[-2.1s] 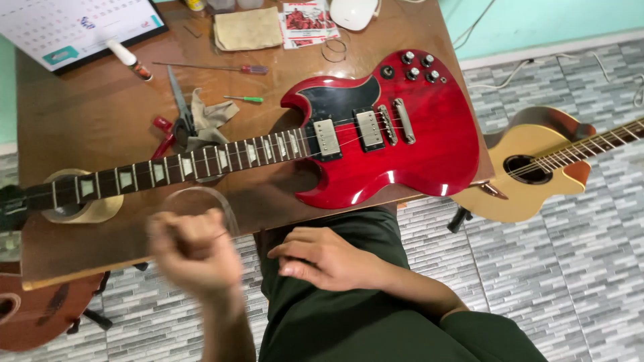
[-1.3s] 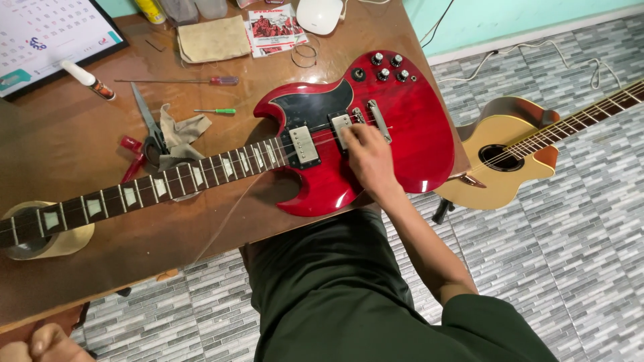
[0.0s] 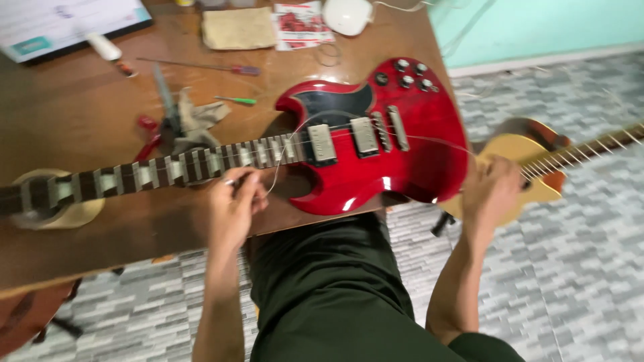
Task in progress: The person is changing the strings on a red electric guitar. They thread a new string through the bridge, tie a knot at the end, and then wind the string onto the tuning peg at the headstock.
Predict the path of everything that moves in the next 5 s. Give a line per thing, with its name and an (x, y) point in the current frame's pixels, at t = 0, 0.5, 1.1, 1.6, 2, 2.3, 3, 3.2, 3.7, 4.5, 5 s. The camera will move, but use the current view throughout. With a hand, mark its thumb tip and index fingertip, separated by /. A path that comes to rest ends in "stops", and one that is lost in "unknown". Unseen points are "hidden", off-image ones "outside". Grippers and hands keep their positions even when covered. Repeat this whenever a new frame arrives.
long thin metal guitar string: (307, 126) (272, 187) (285, 194) (291, 198) (292, 203) (292, 204) (289, 193) (285, 195) (300, 193) (289, 207) (308, 185)
left hand: (255, 177)/(262, 178) (247, 189)/(268, 194) (270, 195)/(283, 195) (276, 198)/(291, 197) (280, 201)/(294, 208) (282, 208)/(287, 222) (272, 195)/(276, 192) (264, 199)/(273, 192) (292, 206)/(294, 194) (275, 200)/(269, 190) (298, 206)/(301, 197)
right hand: (480, 169)/(483, 162) (279, 183)/(275, 184) (296, 181)/(295, 184) (297, 198)/(292, 191) (299, 200)/(293, 202) (296, 205)/(294, 208) (298, 193)/(295, 190) (295, 201)/(291, 197) (295, 187)/(291, 179) (304, 197)/(307, 183) (319, 176)/(332, 157)

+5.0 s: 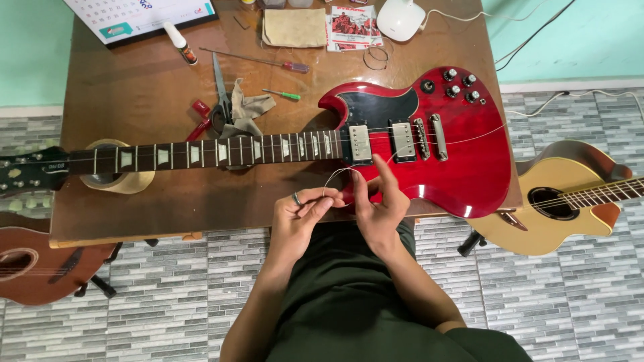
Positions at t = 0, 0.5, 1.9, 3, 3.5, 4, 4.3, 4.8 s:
long thin metal guitar string: (346, 181) (345, 193) (339, 178) (340, 180) (359, 175) (372, 211) (402, 208) (431, 208)
left hand: (333, 200)/(338, 192) (323, 204)/(327, 204) (326, 203)/(327, 196) (259, 197)/(264, 212) (245, 193)/(251, 223) (358, 245)/(345, 218) (390, 218)/(382, 230) (404, 336)/(386, 339)
right hand: (357, 174)/(374, 157) (357, 184)/(348, 187) (349, 174)/(342, 174) (358, 194)/(349, 191) (498, 161)/(496, 162) (379, 238)/(373, 241) (379, 244)/(364, 253) (522, 150)/(527, 153)

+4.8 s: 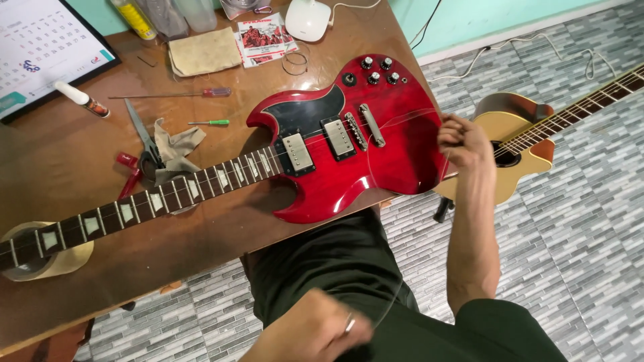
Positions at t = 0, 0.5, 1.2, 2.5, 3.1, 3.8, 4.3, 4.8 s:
long thin metal guitar string: (374, 196) (463, 135) (306, 195) (303, 225) (298, 218) (297, 224) (299, 212) (303, 227)
left hand: (369, 333)/(355, 341) (332, 311)/(314, 335) (256, 217)/(284, 230) (281, 238)/(306, 242) (223, 251)/(181, 220) (293, 244)/(293, 231) (211, 227)/(199, 207) (295, 249)/(295, 240)
right hand: (446, 115)/(451, 117) (479, 120)/(467, 125) (332, 181)/(322, 181) (301, 217)/(302, 223) (310, 203)/(312, 211) (306, 215)/(305, 219) (318, 198)/(318, 202) (307, 199)/(302, 204)

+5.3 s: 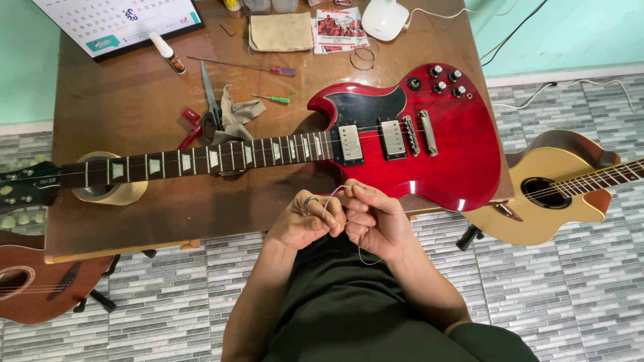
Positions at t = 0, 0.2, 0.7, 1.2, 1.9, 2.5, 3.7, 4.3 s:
long thin metal guitar string: (344, 206) (344, 206) (344, 207) (347, 210) (341, 194) (340, 193) (334, 210) (338, 207)
left hand: (320, 226)/(335, 224) (322, 231)/(335, 227) (325, 233)/(337, 228) (337, 234)/(338, 228) (325, 204)/(336, 193) (328, 207)/(329, 198) (325, 199)/(333, 198) (328, 198)/(335, 193)
right hand: (357, 189)/(351, 192) (358, 188)/(351, 192) (358, 189)/(351, 192) (355, 191)/(348, 194) (359, 185)/(353, 187) (356, 184)/(353, 182) (336, 195)/(333, 194) (343, 194)/(340, 195)

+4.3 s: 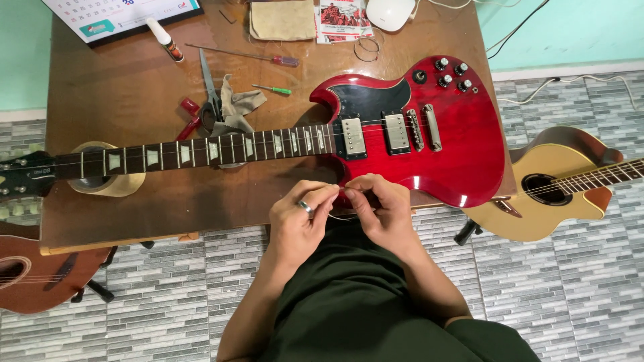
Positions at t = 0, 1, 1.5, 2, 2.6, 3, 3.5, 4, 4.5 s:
long thin metal guitar string: (342, 203) (340, 202) (338, 193) (335, 194) (335, 193) (335, 191) (340, 189) (318, 174) (336, 184)
left hand: (332, 194)/(339, 190) (334, 185)/(340, 200) (326, 170)/(334, 196) (325, 170)/(329, 199) (325, 171)/(328, 196) (323, 169)/(328, 193) (323, 180)/(330, 190) (308, 173)/(321, 182) (333, 185)/(337, 198)
right hand: (347, 190)/(344, 192) (341, 209)/(337, 207) (343, 184)/(334, 181) (352, 180)/(344, 177) (338, 187)/(335, 174) (343, 184)/(336, 177) (347, 178)/(340, 173) (342, 190)/(331, 179) (343, 207)/(342, 204)

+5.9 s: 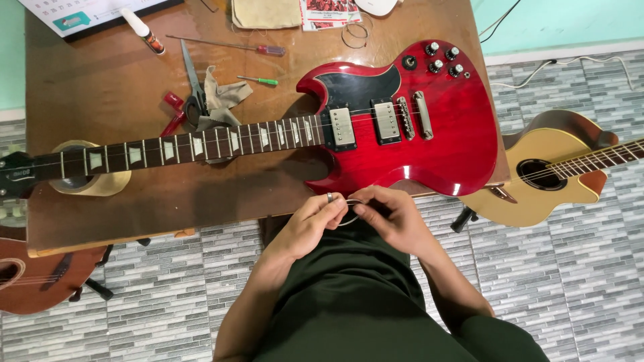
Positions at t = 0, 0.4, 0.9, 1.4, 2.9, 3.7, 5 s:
long thin metal guitar string: (347, 211) (345, 205) (373, 239) (317, 198) (331, 197) (310, 171) (307, 170)
left hand: (343, 197)/(341, 224) (335, 190)/(325, 212) (372, 231)/(361, 246) (298, 193)/(290, 212) (313, 179)/(317, 207) (297, 188)/(314, 195) (280, 160)/(290, 175)
right hand: (352, 207)/(350, 201) (401, 229)/(394, 227) (418, 249)/(413, 243) (444, 210)/(429, 195) (329, 201)/(315, 184) (327, 217)/(314, 204) (344, 157)/(337, 154)

